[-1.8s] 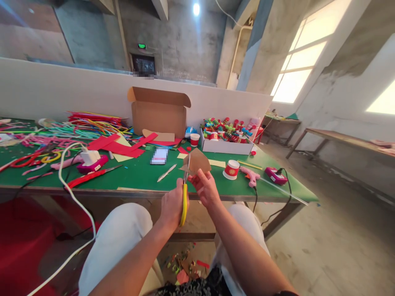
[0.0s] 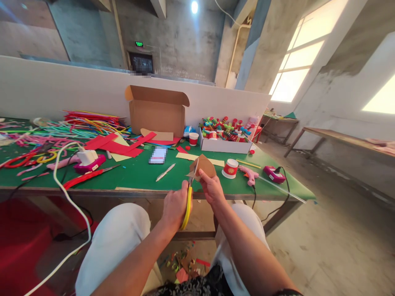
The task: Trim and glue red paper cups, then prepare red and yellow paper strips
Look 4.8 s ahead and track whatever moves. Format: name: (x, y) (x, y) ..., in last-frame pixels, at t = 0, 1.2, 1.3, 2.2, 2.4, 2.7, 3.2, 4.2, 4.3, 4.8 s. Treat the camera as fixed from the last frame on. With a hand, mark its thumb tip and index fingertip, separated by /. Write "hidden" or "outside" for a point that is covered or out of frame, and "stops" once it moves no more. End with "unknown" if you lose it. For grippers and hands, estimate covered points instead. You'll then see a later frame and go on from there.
brown cardboard disc: (204, 168) (204, 172) (204, 172) (206, 173) (207, 174) (205, 170) (206, 173) (209, 175) (207, 170) (202, 172)
left hand: (188, 190)/(187, 189) (182, 192)/(184, 188) (182, 191)/(184, 188) (185, 197)/(187, 192) (186, 197)/(186, 193) (183, 196)/(184, 191) (184, 195)/(185, 191) (188, 198)/(188, 195) (187, 197)/(188, 193) (182, 192)/(183, 188)
right hand: (198, 169)/(199, 167) (199, 175)/(199, 173) (200, 176)/(200, 173) (202, 178)/(201, 175) (204, 179)/(203, 175) (203, 171)/(200, 171) (202, 176)/(200, 176) (206, 178)/(204, 176) (203, 173)/(201, 173) (196, 176)/(194, 176)

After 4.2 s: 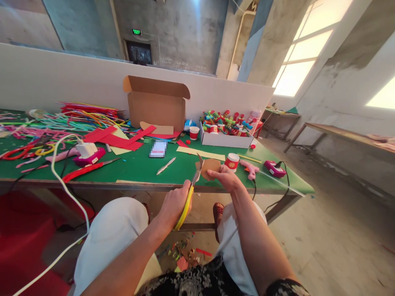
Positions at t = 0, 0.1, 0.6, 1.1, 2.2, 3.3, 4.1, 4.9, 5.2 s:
scissors with red and yellow handles: (190, 192) (190, 188) (187, 186) (189, 189) (178, 186) (188, 188) stops
left hand: (189, 192)/(189, 188) (188, 190)/(189, 186) (183, 185)/(184, 182) (186, 188)/(186, 183) (182, 183)/(182, 181) (184, 190)/(187, 184) stops
right hand: (207, 172)/(205, 170) (204, 167)/(203, 167) (197, 170)/(195, 170) (200, 170)/(198, 170) (206, 169)/(204, 165) (201, 172)/(199, 168) (201, 172)/(198, 169) (203, 172)/(200, 167) (201, 175)/(197, 169)

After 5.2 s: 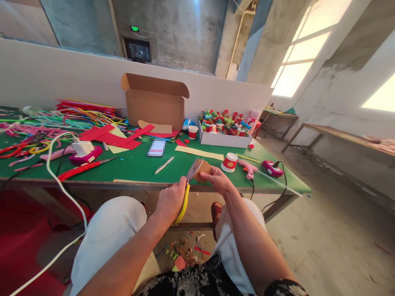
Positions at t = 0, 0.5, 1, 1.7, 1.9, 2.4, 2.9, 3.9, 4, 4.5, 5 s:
scissors with red and yellow handles: (187, 187) (187, 189) (186, 189) (190, 154) (186, 156) (190, 161) (190, 161) (190, 165) stops
brown cardboard disc: (204, 170) (204, 171) (204, 170) (203, 137) (199, 139) (202, 143) (204, 145) (209, 146) stops
left hand: (182, 189)/(184, 184) (182, 191)/(185, 186) (181, 192)/(183, 186) (188, 156)/(189, 154) (184, 159)/(185, 157) (186, 163)/(188, 161) (185, 162)/(188, 159) (184, 165)/(188, 161) stops
right hand: (200, 174)/(196, 168) (201, 174)/(198, 169) (201, 172)/(199, 168) (200, 136)/(203, 139) (196, 139)/(198, 141) (198, 141)/(199, 142) (200, 143)/(200, 143) (203, 144)/(203, 145) (204, 144)/(203, 145) (203, 147)/(201, 149) (203, 148)/(202, 150)

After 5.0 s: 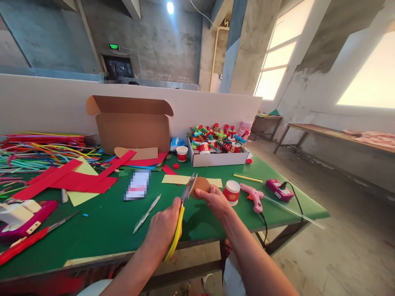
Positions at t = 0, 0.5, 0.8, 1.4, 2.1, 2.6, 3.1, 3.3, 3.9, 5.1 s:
scissors with red and yellow handles: (181, 212) (181, 215) (181, 215) (180, 219) (114, 210) (89, 236) (80, 238) stops
brown cardboard disc: (201, 187) (205, 189) (204, 192) (204, 194) (197, 186) (188, 209) (186, 212) stops
left hand: (175, 213)/(179, 205) (172, 216)/(179, 207) (171, 215)/(178, 207) (170, 223)/(178, 213) (117, 207)/(106, 205) (88, 234)/(84, 234) (159, 208)/(169, 205) (167, 211)/(180, 211) (179, 231)/(196, 231) (185, 217)/(185, 199)
right hand: (195, 191)/(194, 188) (199, 193)/(198, 190) (198, 197)/(196, 193) (199, 200)/(198, 197) (199, 183)/(198, 181) (189, 200)/(190, 198) (190, 208)/(187, 200) (194, 212)/(188, 200) (206, 199)/(196, 197) (241, 174)/(237, 166)

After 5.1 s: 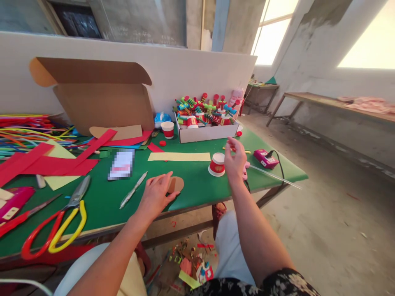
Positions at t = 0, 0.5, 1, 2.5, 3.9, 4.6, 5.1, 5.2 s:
pink hot glue gun: (245, 169) (245, 169) (245, 169) hidden (186, 159) (183, 168) stops
left hand: (174, 190)/(173, 173) (177, 187)/(169, 168) (169, 180)/(167, 179) (145, 181)/(155, 180) (151, 204)/(172, 191) (156, 204)/(173, 191) stops
right hand: (227, 144)/(224, 137) (174, 174)/(179, 179) (185, 164)/(186, 161) (220, 151)/(220, 151) (190, 166)/(195, 164) (188, 175)/(192, 176) (190, 175)/(196, 177) (191, 175)/(196, 177)

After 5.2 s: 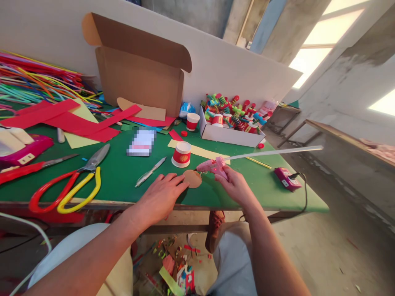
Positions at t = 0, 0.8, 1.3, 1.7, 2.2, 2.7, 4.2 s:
pink hot glue gun: (215, 167) (215, 167) (215, 167) (221, 168) (223, 171) (225, 170) (212, 164)
right hand: (216, 175)/(218, 178) (216, 175)/(217, 176) (216, 175)/(216, 175) (222, 175)/(223, 179) (225, 179)/(224, 182) (226, 179)/(224, 179) (213, 173)/(213, 174)

